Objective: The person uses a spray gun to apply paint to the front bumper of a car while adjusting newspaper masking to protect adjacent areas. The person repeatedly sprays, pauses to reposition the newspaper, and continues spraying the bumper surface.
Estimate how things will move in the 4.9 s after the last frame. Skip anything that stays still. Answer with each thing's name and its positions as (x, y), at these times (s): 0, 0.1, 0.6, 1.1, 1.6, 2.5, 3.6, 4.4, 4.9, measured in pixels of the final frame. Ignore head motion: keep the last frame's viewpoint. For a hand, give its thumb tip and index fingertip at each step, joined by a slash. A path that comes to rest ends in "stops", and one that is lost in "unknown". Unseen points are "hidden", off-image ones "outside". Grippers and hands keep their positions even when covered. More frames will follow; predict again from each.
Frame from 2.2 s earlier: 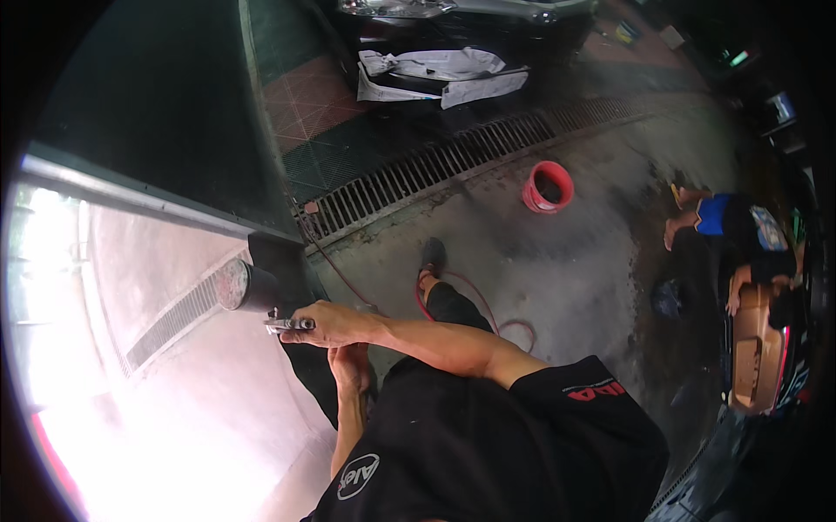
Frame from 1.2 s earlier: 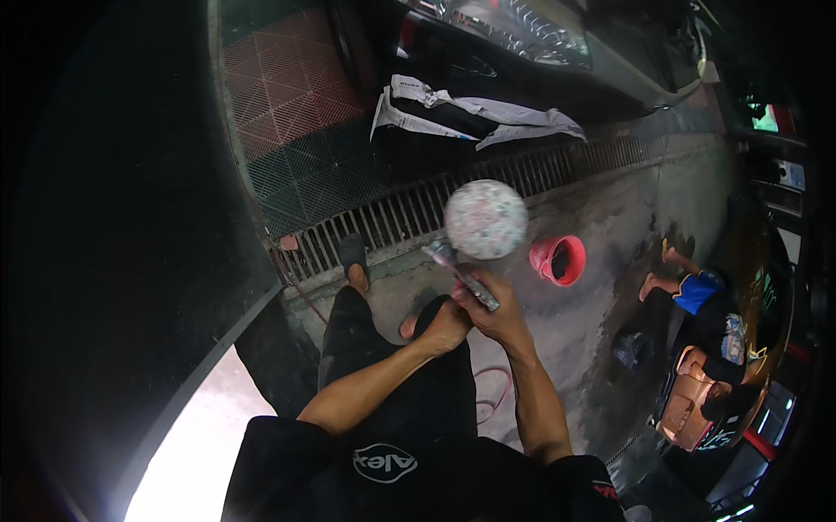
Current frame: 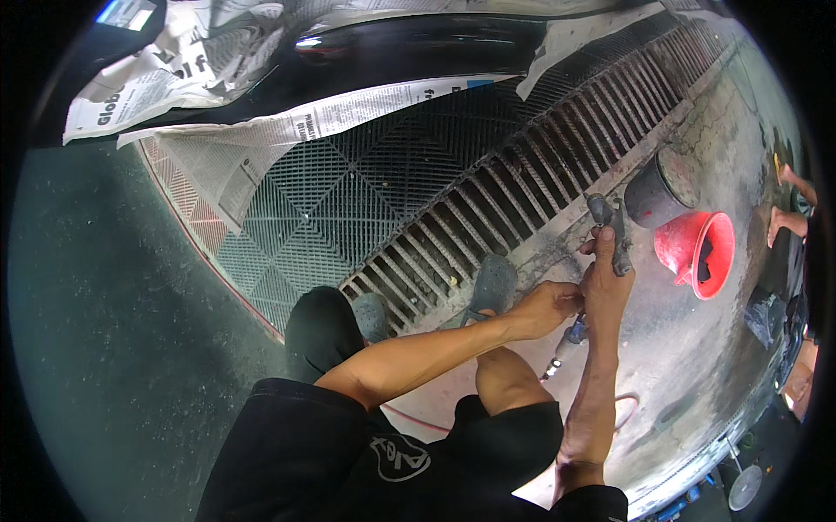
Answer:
metal spray gun with paint cup and red air hose: (622, 219) (615, 223) (600, 215) (615, 229) (469, 180) (423, 155) (427, 153) (482, 155) (511, 156)
left hand: (573, 306)/(581, 305) (575, 299)/(583, 299) (570, 287)/(575, 284) (567, 325)/(577, 325) (455, 319)/(476, 311) (423, 291)/(442, 275) (429, 287)/(446, 271) (397, 289)/(402, 261) (347, 278)/(346, 261)
right hand: (607, 226)/(586, 249) (600, 228)/(585, 252) (580, 214)/(570, 231) (586, 253)/(577, 247) (414, 210)/(433, 202) (359, 185)/(382, 185) (374, 174)/(387, 191) (427, 171)/(423, 193) (453, 169)/(455, 178)

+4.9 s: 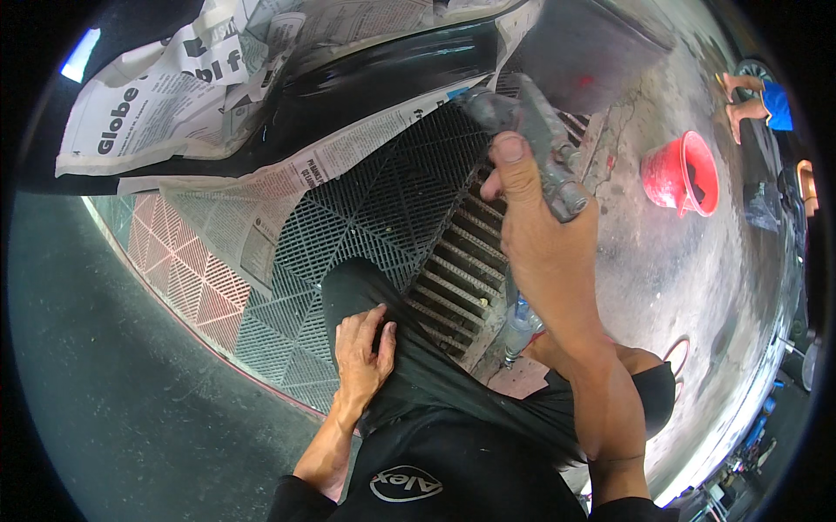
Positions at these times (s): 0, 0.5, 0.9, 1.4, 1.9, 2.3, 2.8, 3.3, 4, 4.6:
metal spray gun with paint cup and red air hose: (538, 117) (453, 155) (557, 125) (439, 178) (420, 182) (422, 179) (567, 138) (540, 126) (459, 163) (479, 152)
right hand: (500, 137)/(489, 162) (421, 191)/(419, 232) (528, 140)/(517, 168) (414, 220)/(407, 241) (400, 232)/(395, 248) (401, 230)/(401, 250) (538, 154)/(521, 181) (508, 150)/(489, 179) (440, 196)/(426, 239) (449, 191)/(439, 220)

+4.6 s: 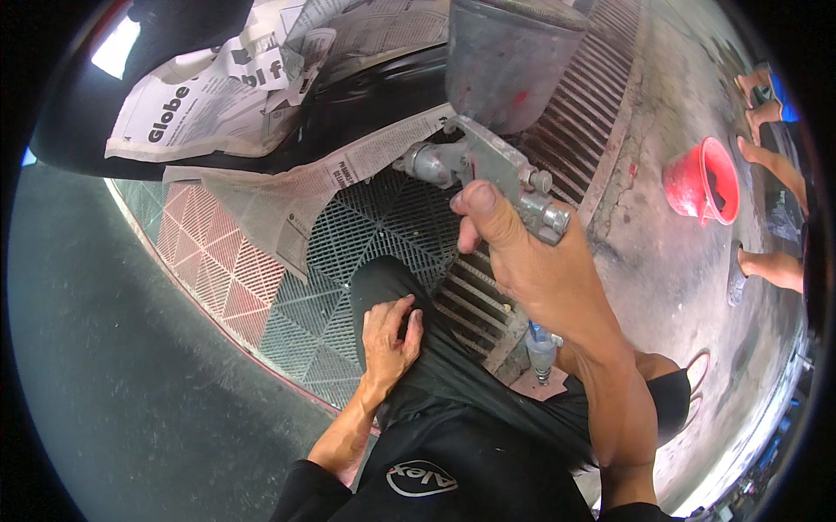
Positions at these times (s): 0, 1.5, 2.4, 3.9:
metal spray gun with paint cup and red air hose: (494, 154) (495, 183) (737, 177) (756, 191)
long folded newspaper strip: (313, 181) (313, 181) (306, 185) (453, 191)
left hand: (416, 313)/(411, 299) (396, 313)/(388, 298) (192, 179)/(185, 183) (469, 285)/(459, 276)
right hand: (465, 187)/(459, 217) (492, 223)/(457, 235) (752, 199)/(688, 173) (769, 214)/(715, 176)

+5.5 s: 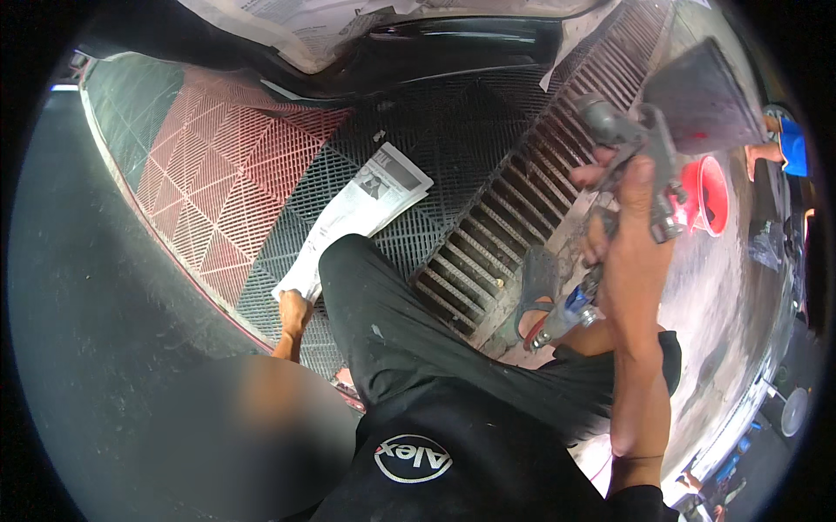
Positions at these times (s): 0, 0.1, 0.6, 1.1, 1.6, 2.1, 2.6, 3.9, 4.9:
metal spray gun with paint cup and red air hose: (653, 137) (688, 152) (743, 145) (690, 131) (681, 143) (623, 179) (635, 176) (543, 182) (509, 144)
long folded newspaper strip: (355, 209) (352, 216) (384, 197) (375, 233) stops
left hand: (302, 299)/(297, 300) (314, 307)/(310, 307) (365, 334)/(364, 330) (367, 372)/(365, 369) (352, 332)/(348, 328) (328, 101)/(373, 122) (347, 79)/(392, 92) (489, 236)/(477, 245) (325, 235)/(307, 228)
right hand: (646, 155)/(600, 158) (687, 160)/(639, 156) (740, 146)/(713, 134) (687, 128)/(660, 115) (674, 135)/(646, 122) (627, 169)/(597, 156) (638, 169)/(608, 156) (537, 182)/(532, 193) (504, 151)/(508, 149)

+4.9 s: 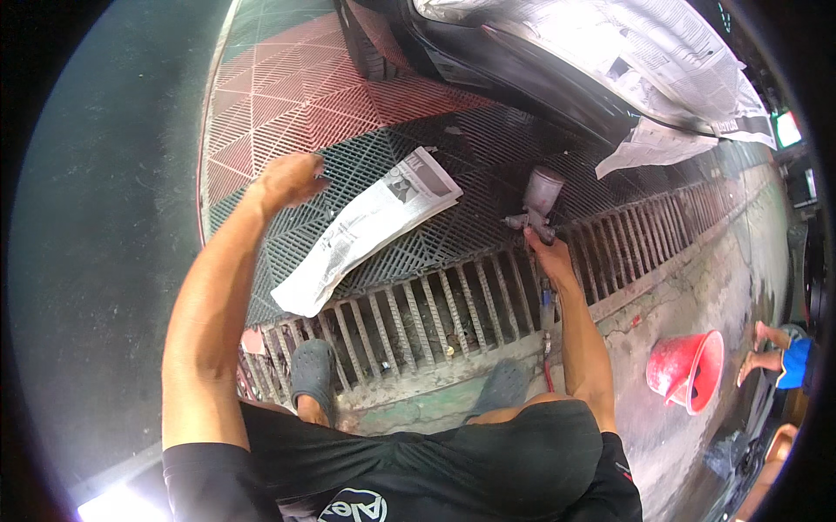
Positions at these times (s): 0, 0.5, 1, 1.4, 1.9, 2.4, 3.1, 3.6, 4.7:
left hand: (325, 187)/(316, 173) (313, 191)/(308, 186) (405, 181)/(403, 179) (411, 150)/(417, 102) (475, 119)/(408, 61) (497, 120)/(432, 63) (509, 133)/(449, 72) (516, 139)/(462, 77) (503, 183)/(496, 117)
right hand: (528, 228)/(531, 236) (548, 269)/(572, 274) (497, 211)/(511, 214) (420, 258)/(420, 264) (429, 274)/(435, 267) (445, 284)/(451, 277) (446, 282)/(453, 276) (444, 278)/(450, 272) (434, 277)/(440, 272)

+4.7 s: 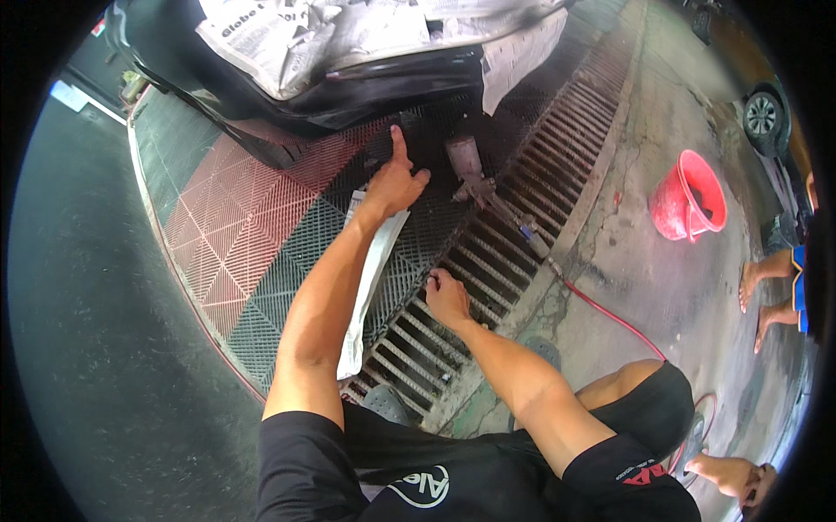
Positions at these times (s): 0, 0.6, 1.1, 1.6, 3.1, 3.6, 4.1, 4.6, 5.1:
left hand: (425, 173)/(386, 130) (357, 218)/(345, 188) (365, 214)/(356, 192) (362, 222)/(356, 206) (407, 227)/(402, 220) (465, 241)/(459, 229) (501, 176)/(493, 174) (536, 221)/(526, 214) (545, 229)/(533, 222)
right hand: (431, 280)/(434, 273) (429, 284)/(432, 281) (432, 285)/(434, 282) (423, 287)/(426, 284) (574, 150)/(579, 150) (590, 130)/(590, 131) (580, 57)/(577, 61) (557, 17)/(551, 23) (554, 11)/(550, 19)

